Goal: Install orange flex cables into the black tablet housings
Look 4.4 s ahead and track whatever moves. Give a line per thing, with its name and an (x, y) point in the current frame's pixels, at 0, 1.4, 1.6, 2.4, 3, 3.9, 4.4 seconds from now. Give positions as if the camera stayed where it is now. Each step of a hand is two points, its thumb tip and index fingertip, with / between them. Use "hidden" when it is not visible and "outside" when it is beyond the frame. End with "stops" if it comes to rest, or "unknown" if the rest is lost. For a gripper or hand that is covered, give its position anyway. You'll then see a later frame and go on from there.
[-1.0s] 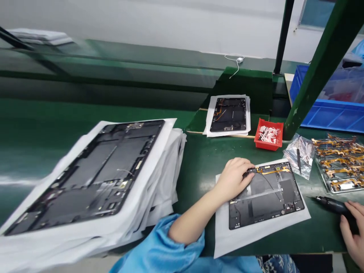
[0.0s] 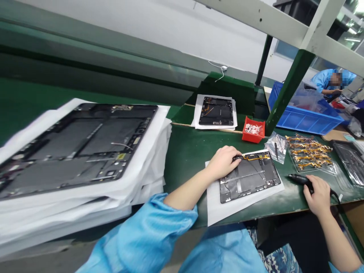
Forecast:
left hand: (240, 159)/(242, 157) (236, 160)/(238, 158) (236, 160)/(237, 159) (232, 163)/(236, 161) stops
right hand: (307, 186)/(307, 176) (272, 155)/(265, 153) (272, 158)/(265, 155) (270, 162)/(263, 159) (269, 163)/(264, 162) (267, 164)/(259, 162) (269, 162)/(261, 158)

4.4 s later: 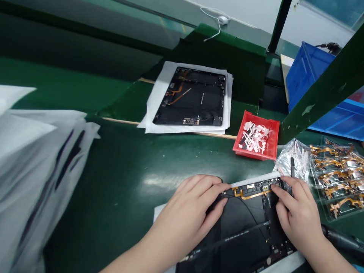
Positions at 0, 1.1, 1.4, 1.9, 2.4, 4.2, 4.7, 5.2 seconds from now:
black electric screwdriver: (350, 245) (350, 245) (350, 245) (350, 245) (350, 245) (303, 220) (313, 207) (338, 188)
left hand: (222, 200)/(230, 192) (223, 198)/(231, 191) (224, 199)/(232, 191) (230, 197)/(236, 190) (231, 196)/(234, 192) (278, 258)/(280, 235) outside/(290, 236) (169, 158)/(174, 153)
right hand: (285, 197)/(272, 188) (279, 201)/(268, 195) (279, 201)/(268, 195) (279, 201)/(269, 194) (285, 197)/(277, 189) unknown

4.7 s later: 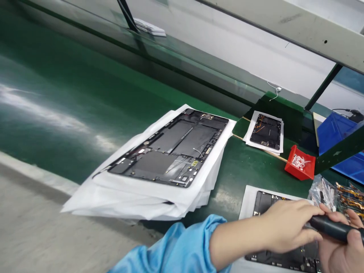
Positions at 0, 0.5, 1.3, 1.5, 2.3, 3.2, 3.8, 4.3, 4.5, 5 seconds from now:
black electric screwdriver: (337, 230) (363, 226) outside outside outside (349, 210) (349, 211) stops
left hand: (323, 242)/(321, 215) (249, 159)/(248, 157) (251, 156)/(251, 157) (257, 166)/(255, 163) (307, 207)/(304, 201) (298, 214)/(298, 207) (298, 214)/(298, 207) (297, 213)/(299, 209) stops
right hand: (352, 227)/(347, 209) outside outside unknown

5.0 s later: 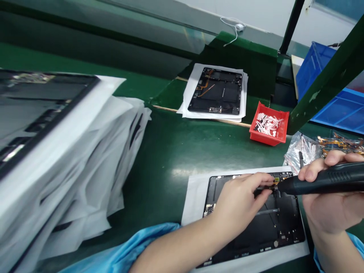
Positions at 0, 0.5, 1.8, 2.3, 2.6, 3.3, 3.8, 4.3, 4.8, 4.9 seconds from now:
black electric screwdriver: (336, 180) (331, 179) (283, 164) (285, 162) (286, 162) (277, 165) (268, 167) (271, 164) (273, 158) (273, 158)
left hand: (265, 191)/(272, 183) (247, 179)/(249, 179) (247, 177)/(250, 177) (247, 176)/(250, 177) (246, 179)/(250, 178) (247, 177)/(249, 179) stops
right hand: outside/(347, 158) outside/(341, 154) (327, 173)/(291, 140) (331, 173)/(292, 140) (330, 166)/(293, 141) (311, 183)/(285, 144) (287, 195)/(273, 147) (287, 183)/(272, 144) (284, 178)/(273, 140) (281, 179)/(274, 140)

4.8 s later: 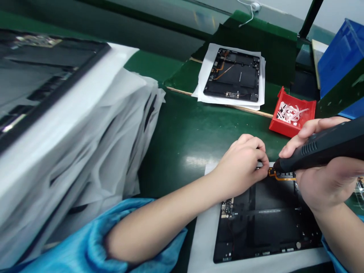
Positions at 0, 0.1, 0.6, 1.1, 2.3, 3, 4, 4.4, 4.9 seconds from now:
black electric screwdriver: (329, 147) (330, 147) (325, 150) (317, 146) outside (321, 124) (283, 130) (294, 130) (334, 135)
left hand: (265, 167)/(266, 171) (265, 167)/(266, 172) (266, 167)/(266, 170) (266, 166)/(266, 170) (258, 145)/(260, 150) (222, 123)/(226, 124) (208, 119)/(215, 116) (193, 130)/(199, 129) (192, 130)/(201, 135)
right hand: (362, 174)/(322, 125) (359, 175)/(322, 125) (335, 175)/(309, 134) (316, 171)/(297, 134) unknown

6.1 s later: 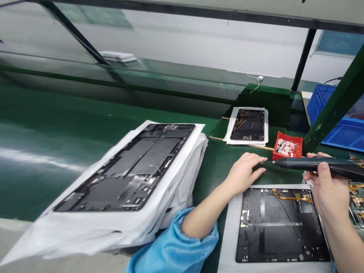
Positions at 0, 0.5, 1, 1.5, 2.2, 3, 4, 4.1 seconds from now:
black electric screwdriver: (321, 165) (318, 166) (319, 166) (320, 166) (320, 166) (323, 167) (294, 162) (292, 163)
left hand: (263, 167)/(266, 160) (266, 167)/(269, 166) (265, 168)/(265, 168) (265, 167)/(266, 168) (266, 169)/(267, 167) (270, 174)/(271, 175) (267, 187)/(270, 185) (267, 189)/(269, 188)
right hand: (321, 163)/(319, 154) (321, 161)/(317, 155) (321, 162)/(317, 156) (321, 162)/(317, 156) (321, 162)/(318, 156) (327, 163)/(324, 156) (286, 153)/(289, 148) (284, 154)/(287, 148)

